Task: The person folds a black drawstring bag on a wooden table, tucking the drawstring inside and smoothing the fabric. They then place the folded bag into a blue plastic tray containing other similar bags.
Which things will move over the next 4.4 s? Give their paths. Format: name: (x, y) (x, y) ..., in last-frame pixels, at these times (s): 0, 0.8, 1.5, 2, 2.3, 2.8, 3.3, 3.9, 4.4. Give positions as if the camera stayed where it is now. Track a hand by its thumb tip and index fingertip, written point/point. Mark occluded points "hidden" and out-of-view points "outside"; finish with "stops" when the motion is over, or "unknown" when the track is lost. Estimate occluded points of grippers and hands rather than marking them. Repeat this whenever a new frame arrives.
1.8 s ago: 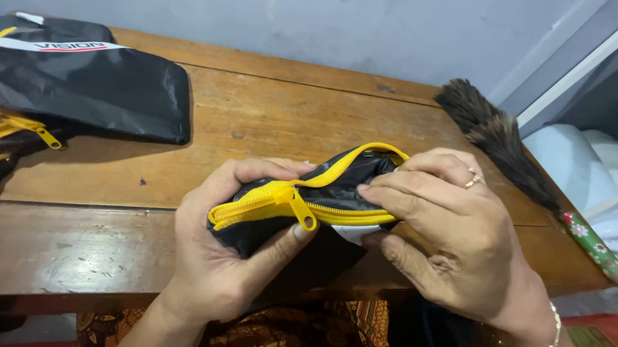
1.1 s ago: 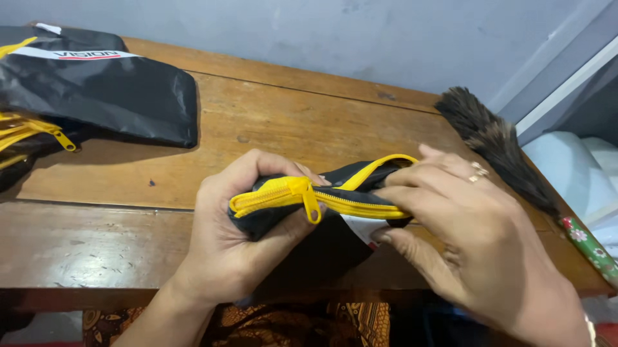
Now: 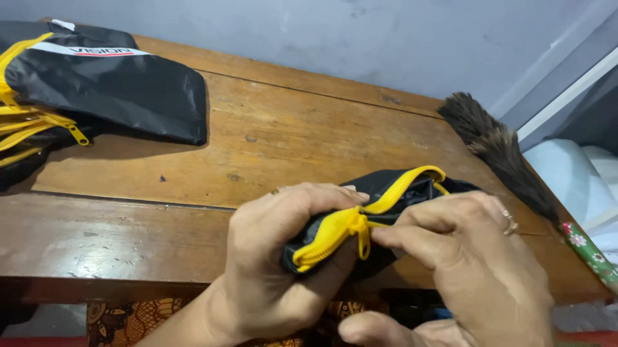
black pouch with yellow zipper: (372, 222) (376, 240) (363, 240) (335, 195) (343, 194) (325, 196) stops
left hand: (357, 241)/(354, 214) (351, 255)/(362, 229) (324, 194)/(338, 178) (341, 176)/(312, 125) (351, 201)/(327, 157) (330, 229)/(304, 169) (331, 233)/(305, 177) (323, 220)/(305, 170) (323, 221)/(303, 170)
right hand: (354, 323)/(377, 224) (421, 221)/(446, 234) (490, 175)/(497, 187) (385, 171)/(394, 154) (369, 177)/(377, 119) (325, 196)/(341, 140) (326, 208)/(343, 151) (352, 179)/(371, 143) (352, 181)/(370, 144)

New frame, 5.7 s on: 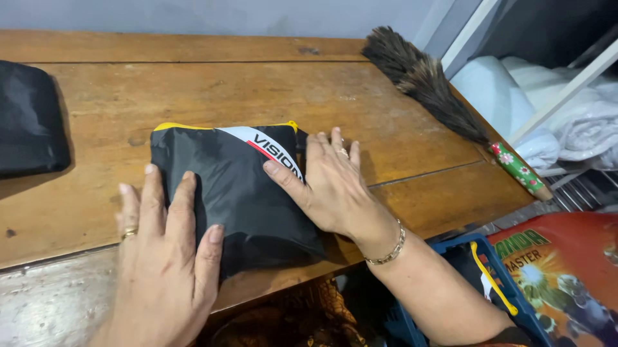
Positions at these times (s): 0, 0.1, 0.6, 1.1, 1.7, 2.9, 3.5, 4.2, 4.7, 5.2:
black pouch with yellow zipper: (237, 196) (233, 195) (234, 194) (254, 198) (336, 214) outside outside outside outside outside
left hand: (217, 231)/(187, 177) (224, 232)/(191, 173) (230, 235)/(217, 177) unknown
right hand: (268, 164)/(306, 139) (267, 164)/(295, 138) (268, 168)/(285, 113) (263, 183)/(295, 163) (368, 201)/(352, 139) outside outside outside outside outside

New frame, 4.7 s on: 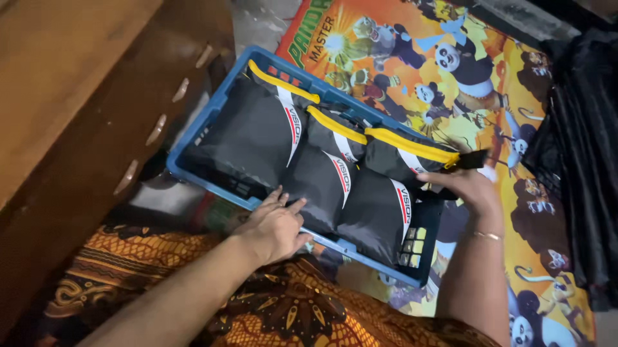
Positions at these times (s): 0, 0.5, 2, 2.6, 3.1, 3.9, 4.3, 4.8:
black pouch with yellow zipper: (406, 162) (403, 159) (411, 164) (391, 179) stops
blue plastic tray: (312, 166) (312, 166) (312, 166) (318, 159) (307, 180) (296, 182) stops
left hand: (312, 238)/(297, 220) (313, 234)/(297, 216) (343, 158)/(348, 140) (237, 130)/(213, 105) (224, 154)/(177, 152) (272, 212)/(265, 171) (264, 212)/(261, 176) (240, 204)/(234, 182)
right hand: (417, 175)/(441, 169) (432, 162)/(440, 149) (360, 164)/(379, 140) (379, 104)/(382, 118) (364, 126)/(373, 129) (364, 173)/(385, 153) (325, 172)/(348, 142) (247, 202)/(252, 163)

